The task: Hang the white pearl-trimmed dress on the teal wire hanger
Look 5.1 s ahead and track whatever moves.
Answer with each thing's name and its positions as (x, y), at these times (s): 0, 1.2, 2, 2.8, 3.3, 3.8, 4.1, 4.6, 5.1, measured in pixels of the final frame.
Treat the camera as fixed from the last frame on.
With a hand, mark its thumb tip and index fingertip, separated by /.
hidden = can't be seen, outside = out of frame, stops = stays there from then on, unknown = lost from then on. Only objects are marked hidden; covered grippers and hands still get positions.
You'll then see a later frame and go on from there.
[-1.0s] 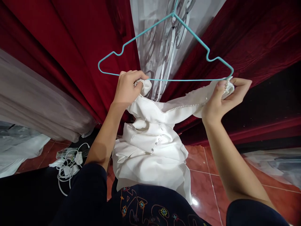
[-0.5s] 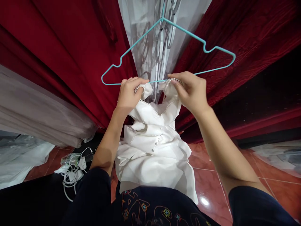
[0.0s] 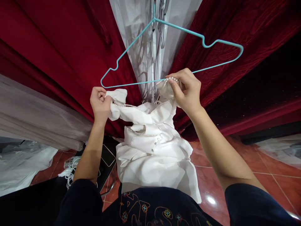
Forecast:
teal wire hanger: (162, 53) (160, 55) (162, 52) (155, 54) (154, 55) (157, 56) (158, 55) (160, 54) (156, 53)
left hand: (110, 95)/(105, 93) (114, 73)/(114, 57) (138, 84)/(150, 83) (136, 88)/(148, 85) (138, 86)/(147, 85) (111, 71)/(114, 65) (93, 75)/(99, 72) (114, 102)/(114, 106) (135, 87)/(145, 81)
right hand: (171, 81)/(165, 81) (169, 80)/(165, 80) (192, 79)/(187, 76) (202, 45)/(205, 44) (157, 89)/(152, 83) (158, 88)/(151, 83) (161, 86)/(154, 83) (163, 86)/(156, 83) (159, 89)/(152, 83)

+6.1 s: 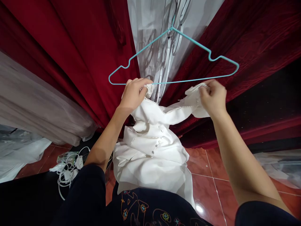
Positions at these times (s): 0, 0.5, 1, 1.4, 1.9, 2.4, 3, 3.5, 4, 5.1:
left hand: (142, 89)/(153, 86) (144, 92)/(156, 85) (114, 91)/(110, 90) (123, 63)/(116, 63) (136, 71)/(133, 63) (149, 86)/(155, 86) (148, 88)/(155, 90) (145, 87)/(152, 90) (144, 87)/(151, 89) (99, 56)/(102, 53)
right hand: (200, 84)/(198, 88) (175, 85)/(170, 84) (173, 83)/(170, 86) (175, 85)/(170, 86) (174, 85)/(170, 86) (174, 88)/(169, 84) (245, 69)/(256, 68) (222, 57)/(235, 52) (178, 85)/(173, 81) (161, 89)/(157, 88)

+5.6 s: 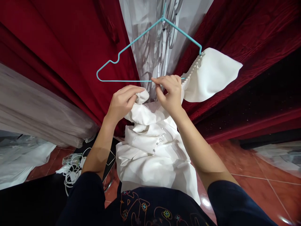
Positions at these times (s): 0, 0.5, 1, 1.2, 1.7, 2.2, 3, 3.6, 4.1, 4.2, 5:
teal wire hanger: (161, 54) (169, 52) (159, 53) (157, 54) (165, 53) (172, 51) (171, 51) (170, 51) (165, 52) (166, 52) (165, 54)
left hand: (132, 94)/(143, 91) (145, 89)/(154, 84) (132, 87)/(144, 81) (133, 86)/(145, 81) (139, 88)/(149, 83) (118, 99)/(117, 97) (116, 60)/(120, 58) (151, 84)/(160, 84) (144, 85)/(156, 85) (145, 85)/(157, 86) (146, 85)/(158, 86)
right hand: (158, 85)/(151, 82) (186, 73)/(192, 52) (226, 54)/(216, 50) (197, 88)/(191, 87) (167, 84)/(160, 80) (171, 83)/(164, 78) (169, 83)/(163, 80) (168, 84)/(162, 82) (227, 73)/(230, 70) (245, 59)/(249, 59) (213, 44)/(206, 35)

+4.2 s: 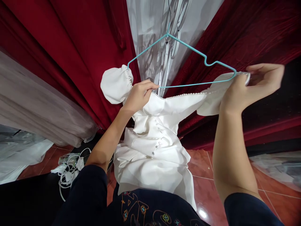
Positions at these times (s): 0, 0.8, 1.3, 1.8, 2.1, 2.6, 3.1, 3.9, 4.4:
left hand: (149, 90)/(160, 91) (150, 90)/(160, 92) (150, 90)/(160, 91) (137, 78)/(145, 72) (129, 74)/(129, 68) (116, 97)/(120, 95) (145, 90)/(154, 86) (138, 91)/(146, 90) (143, 91)/(152, 89)
right hand: (239, 73)/(243, 73) (211, 58)/(206, 50) (176, 86)/(170, 81) (158, 92)/(154, 85) (162, 93)/(155, 89) (161, 93)/(153, 88) (159, 96)/(155, 88) (210, 61)/(210, 57) (200, 93)/(191, 90)

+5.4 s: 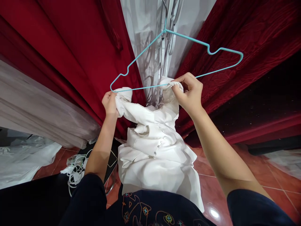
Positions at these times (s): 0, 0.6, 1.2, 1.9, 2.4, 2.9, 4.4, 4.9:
teal wire hanger: (170, 59) (169, 59) (171, 58) (164, 59) (161, 60) (160, 60) (163, 60) (163, 60)
left hand: (116, 93)/(114, 94) (112, 70)/(106, 77) (140, 79)/(133, 65) (147, 88)/(157, 90) (143, 88)/(154, 89) (141, 89)/(153, 89) (144, 79)/(147, 80) (119, 95)/(122, 93)
right hand: (172, 84)/(173, 87) (169, 85)/(169, 88) (170, 85)/(171, 87) (209, 87)/(212, 72) (240, 72)/(256, 67) (222, 70)/(225, 63) (165, 91)/(158, 87) (168, 87)/(161, 85)

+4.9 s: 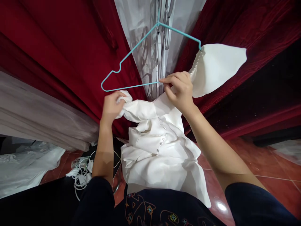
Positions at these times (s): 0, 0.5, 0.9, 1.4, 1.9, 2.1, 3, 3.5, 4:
teal wire hanger: (159, 56) (161, 57) (159, 55) (156, 56) (161, 56) (164, 55) (168, 53) (166, 54) (164, 52)
left hand: (117, 96)/(120, 94) (139, 82)/(146, 82) (139, 88)/(146, 88) (134, 88)/(141, 88) (137, 88)/(144, 87) (138, 88)/(145, 88) (104, 81)/(100, 85) (124, 57)/(123, 59) (147, 84)/(157, 84)
right hand: (166, 84)/(159, 83) (166, 87)/(161, 83) (210, 60)/(213, 46) (229, 42)/(221, 44) (192, 80)/(193, 81) (186, 72)/(181, 70) (174, 76)/(171, 78) (173, 77)/(171, 79) (195, 83)/(191, 79)

